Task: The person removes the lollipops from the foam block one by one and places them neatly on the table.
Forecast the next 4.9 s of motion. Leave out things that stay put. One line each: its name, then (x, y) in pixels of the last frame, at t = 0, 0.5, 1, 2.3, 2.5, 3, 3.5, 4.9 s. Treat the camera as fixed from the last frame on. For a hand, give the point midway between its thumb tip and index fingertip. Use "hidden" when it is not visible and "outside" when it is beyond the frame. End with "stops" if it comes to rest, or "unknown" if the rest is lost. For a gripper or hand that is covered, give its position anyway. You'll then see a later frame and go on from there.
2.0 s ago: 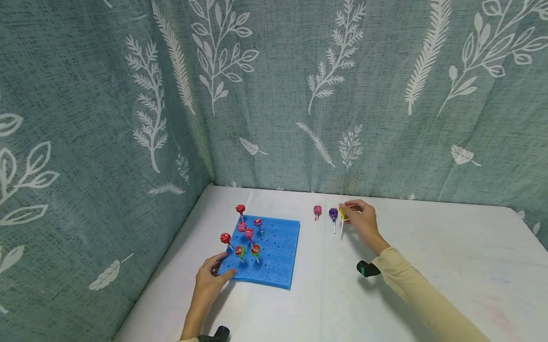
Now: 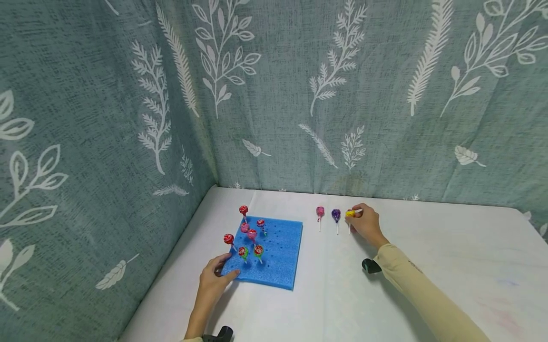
right hand: (342, 213) (342, 215) (344, 213) (331, 213) (325, 213) (299, 218) (279, 228) (247, 253)

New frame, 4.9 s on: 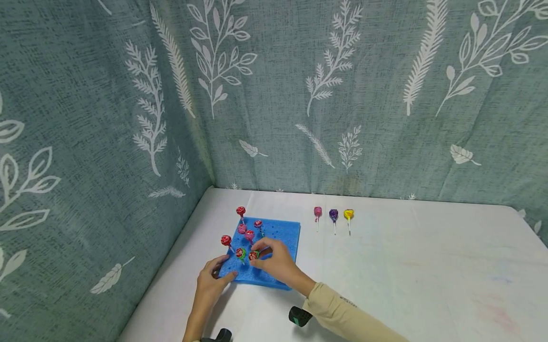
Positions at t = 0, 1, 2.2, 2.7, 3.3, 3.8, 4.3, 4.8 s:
green lollipop with red top: (254, 256) (262, 242) (299, 227) (324, 220) (347, 215) (359, 212) (364, 215) (368, 215)
right hand: (244, 255) (252, 241) (288, 226) (312, 218) (335, 212) (348, 208) (354, 209) (357, 211)

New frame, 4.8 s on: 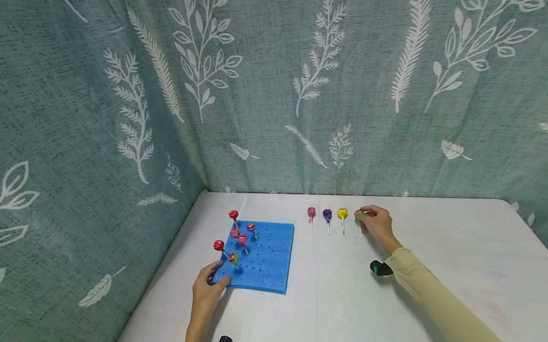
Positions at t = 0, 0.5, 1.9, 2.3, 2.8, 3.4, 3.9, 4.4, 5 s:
right hand: (350, 211) (350, 213) (354, 210) (338, 210) (312, 220) (294, 227) (281, 229) (271, 234) (255, 235)

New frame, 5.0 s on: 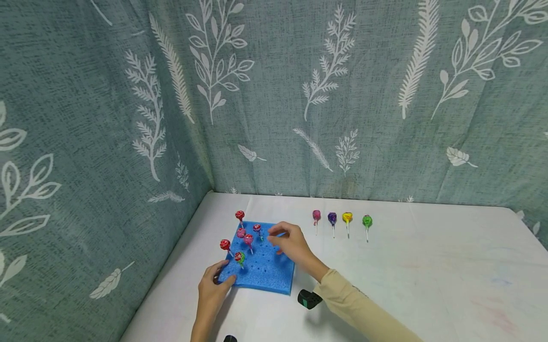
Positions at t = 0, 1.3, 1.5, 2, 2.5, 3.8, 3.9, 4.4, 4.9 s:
pink lollipop with red top: (248, 240) (246, 243) (247, 244) (251, 238) (261, 233) (292, 230) (294, 230) (302, 236) (312, 245)
right hand: (262, 234) (238, 243) (239, 244) (240, 237) (250, 231) (283, 225) (285, 225) (293, 230) (302, 238)

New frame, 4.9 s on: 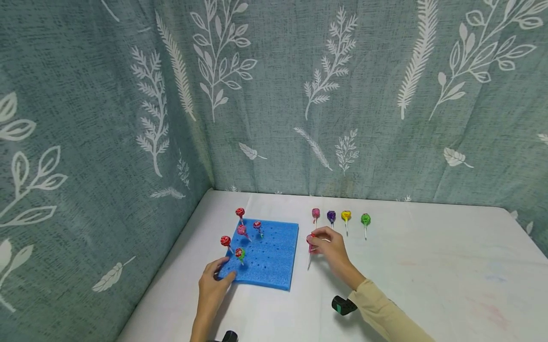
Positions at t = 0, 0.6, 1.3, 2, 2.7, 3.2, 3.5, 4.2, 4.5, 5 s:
right hand: (302, 235) (308, 238) (306, 239) (306, 239) (307, 229) (290, 222) (280, 218) (258, 218) (251, 219) (248, 225)

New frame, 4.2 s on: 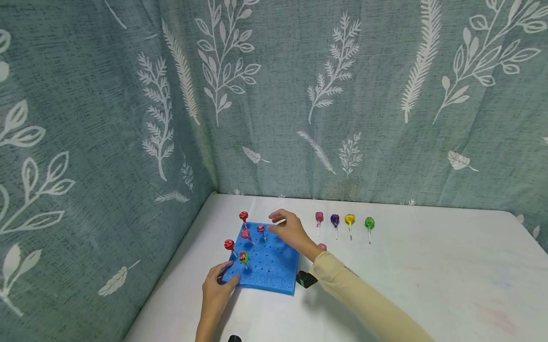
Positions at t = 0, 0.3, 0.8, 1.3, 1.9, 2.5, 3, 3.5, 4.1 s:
blue lollipop with red top: (261, 230) (261, 230) (261, 230) (267, 221) (279, 212) (292, 210) (304, 210) (317, 209) (335, 211)
right hand: (262, 222) (254, 222) (252, 228) (258, 219) (269, 210) (283, 208) (294, 208) (307, 208) (325, 209)

